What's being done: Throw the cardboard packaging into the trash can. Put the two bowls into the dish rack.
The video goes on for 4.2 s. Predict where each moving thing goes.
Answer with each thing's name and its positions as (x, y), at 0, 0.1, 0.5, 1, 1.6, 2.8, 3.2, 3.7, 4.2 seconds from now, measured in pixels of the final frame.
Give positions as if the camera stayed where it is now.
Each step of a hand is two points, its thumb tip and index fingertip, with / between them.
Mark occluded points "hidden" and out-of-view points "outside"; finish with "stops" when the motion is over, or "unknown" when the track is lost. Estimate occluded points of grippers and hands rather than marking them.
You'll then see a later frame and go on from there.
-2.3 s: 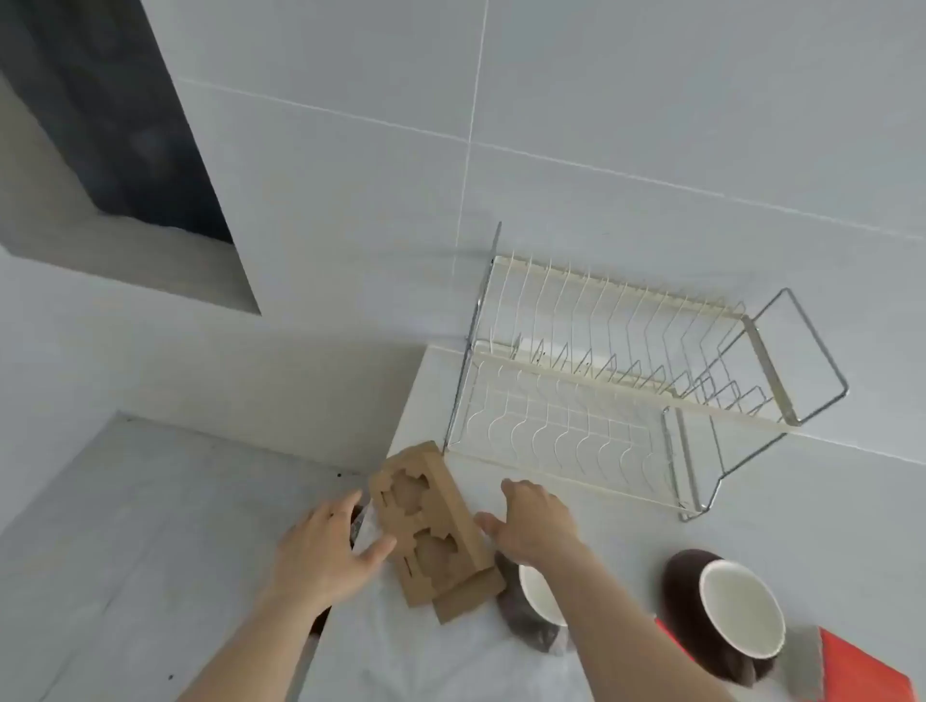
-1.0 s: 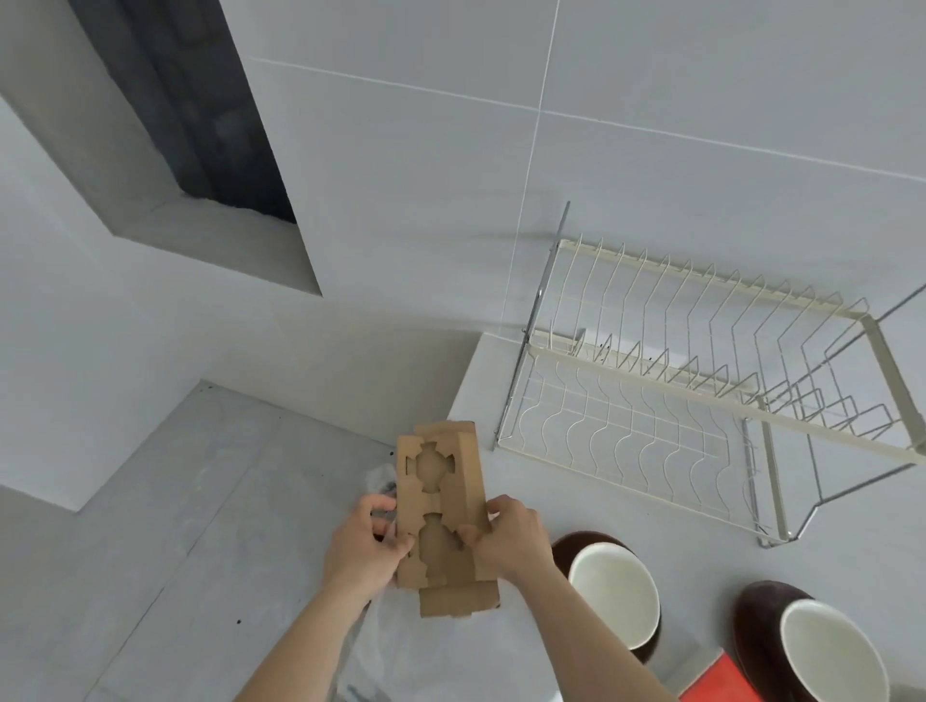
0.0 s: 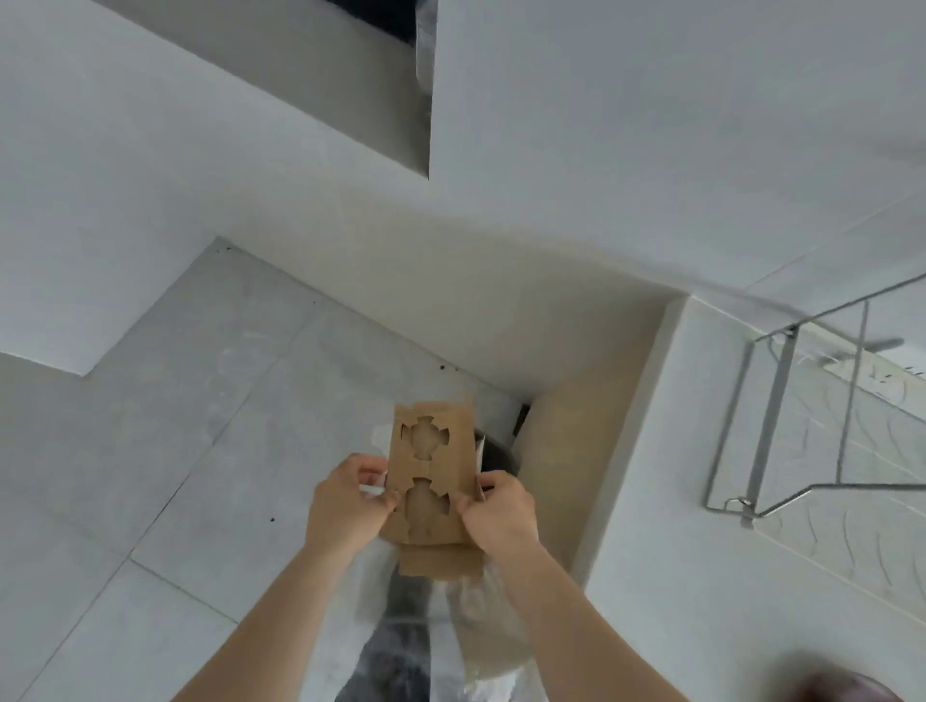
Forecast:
brown cardboard packaging with clear plastic wrap: (433, 489) (436, 502) (453, 528) (455, 504) (453, 493) (453, 493) hidden hidden hidden
left hand: (399, 491)/(388, 468) (404, 499)/(395, 477) (422, 510)/(424, 497) (432, 498)/(432, 489) (434, 485)/(431, 454) (746, 557)/(743, 446) outside/(884, 637) outside/(829, 691) outside
right hand: (456, 489)/(469, 480) (456, 498)/(463, 497) (456, 520)/(470, 516) (463, 497)/(473, 491) (459, 494)/(483, 467) (842, 625)/(892, 551) outside outside outside

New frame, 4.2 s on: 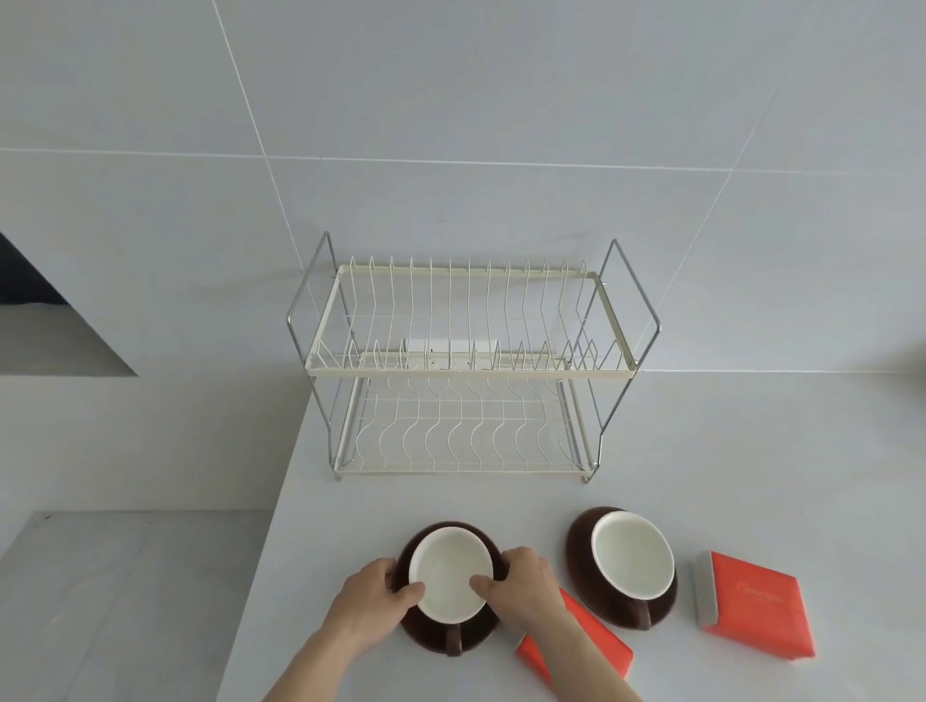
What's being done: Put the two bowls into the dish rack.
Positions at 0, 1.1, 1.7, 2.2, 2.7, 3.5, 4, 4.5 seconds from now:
brown and white cup with saucer: (451, 585) (414, 420) (410, 397) (408, 371) stops
left hand: (422, 590)/(414, 589) (385, 420)/(380, 422) (382, 389)/(369, 384) unknown
right hand: (472, 582)/(490, 586) (435, 413)/(449, 423) (440, 395)/(445, 405) (428, 367)/(437, 383) (429, 365)/(453, 367) (425, 357)/(464, 330) (461, 408)/(500, 360) (566, 502)/(599, 457)

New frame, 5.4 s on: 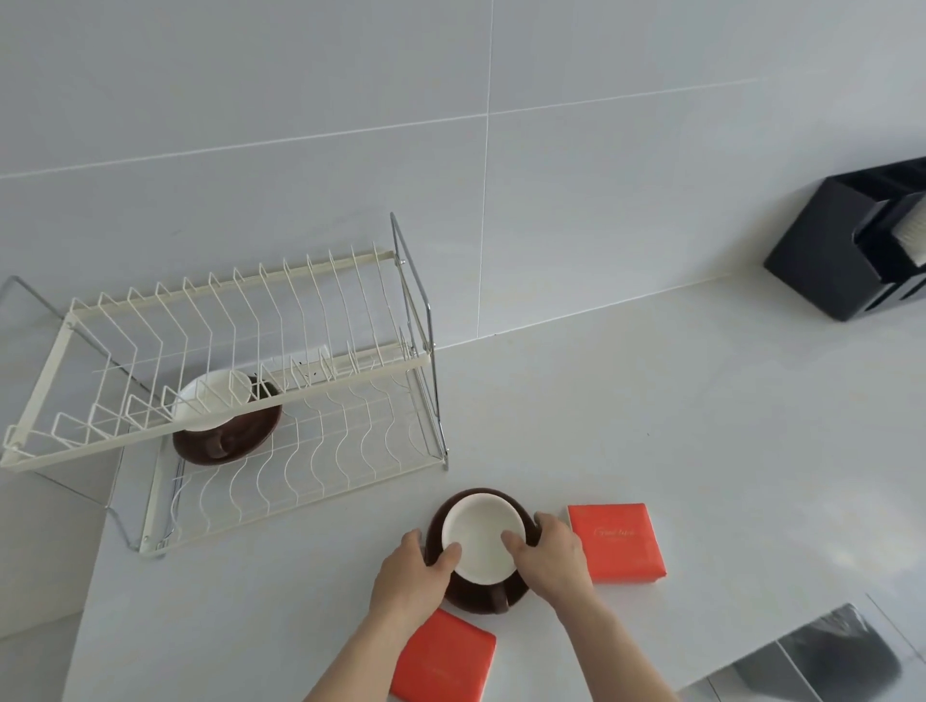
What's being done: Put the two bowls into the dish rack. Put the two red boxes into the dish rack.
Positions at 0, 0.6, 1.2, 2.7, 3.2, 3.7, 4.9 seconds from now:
brown and white cup with saucer: (482, 547) (454, 528) (348, 469) (342, 376) stops
left hand: (456, 543)/(419, 526) (427, 522)/(417, 524) (314, 469)/(312, 481) (321, 381)/(293, 350) (318, 366)/(281, 343) (321, 398)/(277, 365) (449, 622)/(438, 528)
right hand: (504, 533)/(525, 528) (481, 516)/(492, 526) (370, 455)/(387, 461) (337, 347)/(377, 344) (352, 386)/(383, 334) (343, 387)/(373, 343) (531, 536)/(557, 485)

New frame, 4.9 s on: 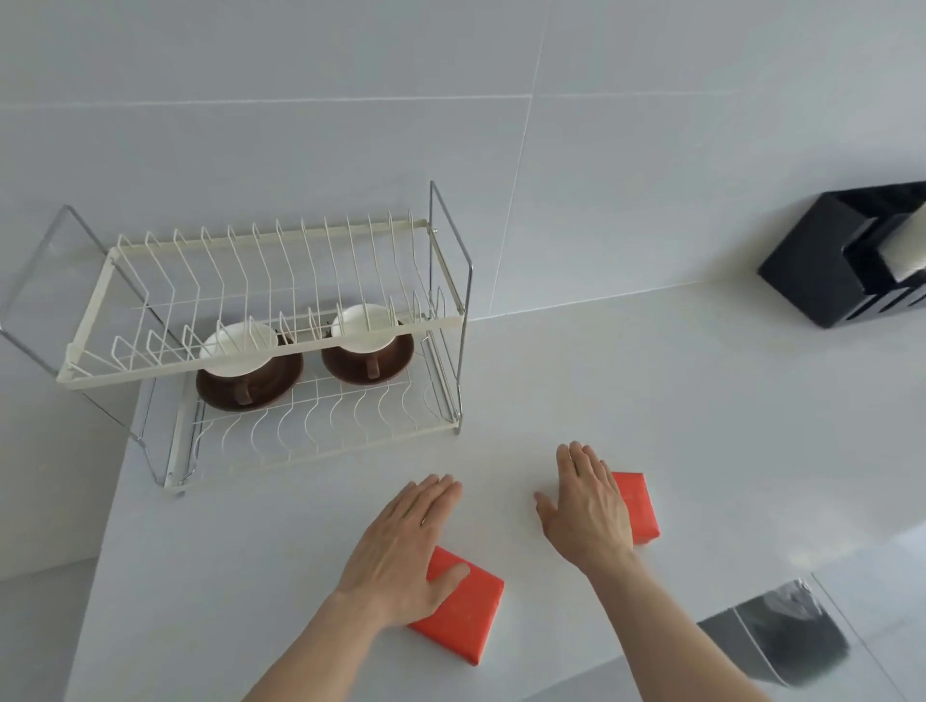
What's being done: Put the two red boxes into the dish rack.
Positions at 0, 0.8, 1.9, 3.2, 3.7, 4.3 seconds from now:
red box: (454, 602) (399, 547) (388, 447) (182, 147) (233, 274) (252, 316)
red box: (625, 508) (537, 507) (512, 419) (368, 151) (357, 260) (358, 295)
left hand: (468, 559)/(460, 476) (418, 579)/(409, 502) (404, 487)/(396, 392) (148, 158)/(91, 10) (209, 277)/(187, 186) (231, 316)/(216, 238)
right hand: (541, 494)/(566, 450) (508, 549)/(501, 475) (503, 457)/(510, 369) (350, 182)/(346, 64) (338, 282)/(339, 218) (339, 308)/(337, 254)

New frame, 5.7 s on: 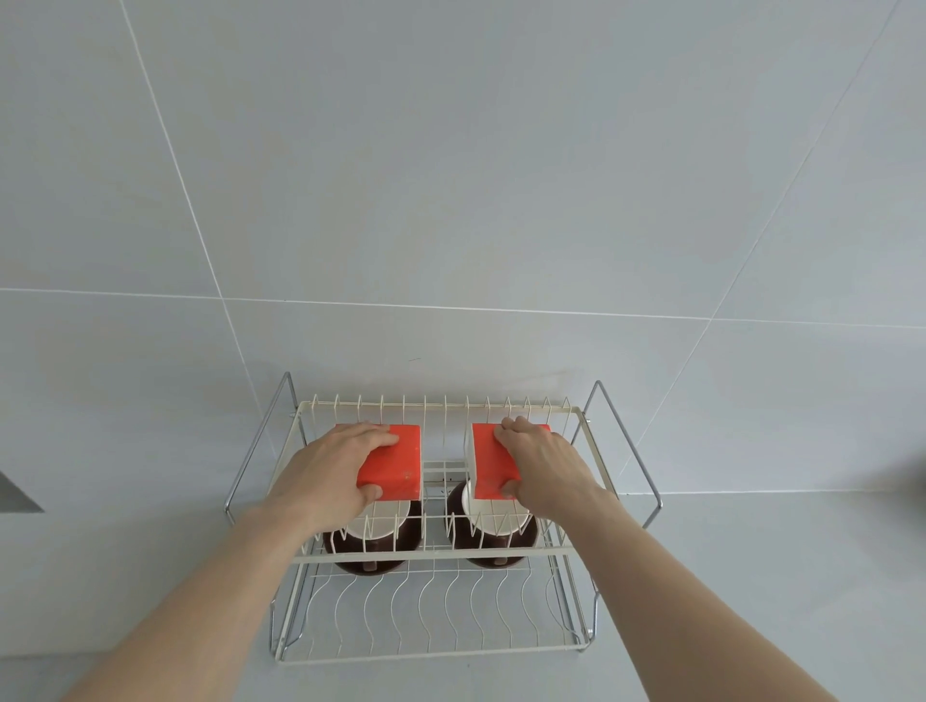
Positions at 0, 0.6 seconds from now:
right hand: (508, 483)/(501, 440) (485, 493)/(498, 438)

